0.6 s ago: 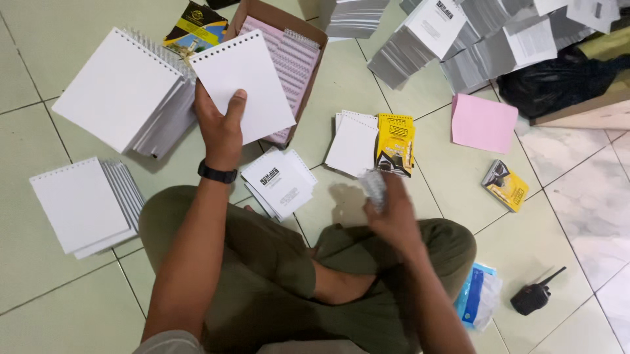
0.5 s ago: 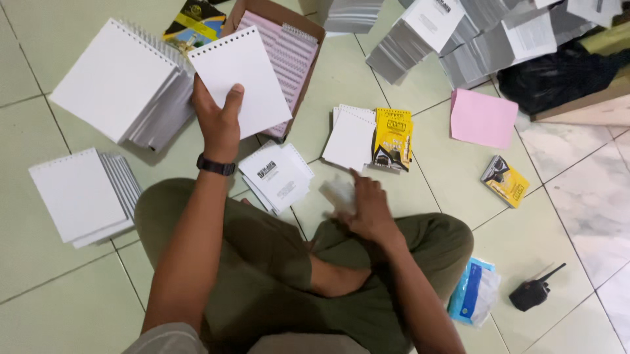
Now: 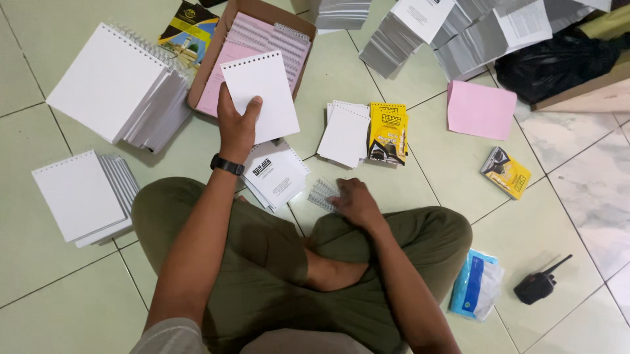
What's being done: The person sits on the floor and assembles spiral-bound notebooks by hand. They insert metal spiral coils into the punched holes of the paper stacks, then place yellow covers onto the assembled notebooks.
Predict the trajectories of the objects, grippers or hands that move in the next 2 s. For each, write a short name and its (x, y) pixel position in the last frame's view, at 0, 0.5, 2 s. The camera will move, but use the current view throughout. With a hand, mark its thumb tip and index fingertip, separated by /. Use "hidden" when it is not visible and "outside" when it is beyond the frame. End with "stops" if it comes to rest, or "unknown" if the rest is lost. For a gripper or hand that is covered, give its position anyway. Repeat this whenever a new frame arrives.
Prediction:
bunch of metal spiral coils: (324, 195) (373, 180) (411, 183)
right hand: (330, 198)/(339, 181) (369, 194)/(380, 174) (408, 189)/(413, 175)

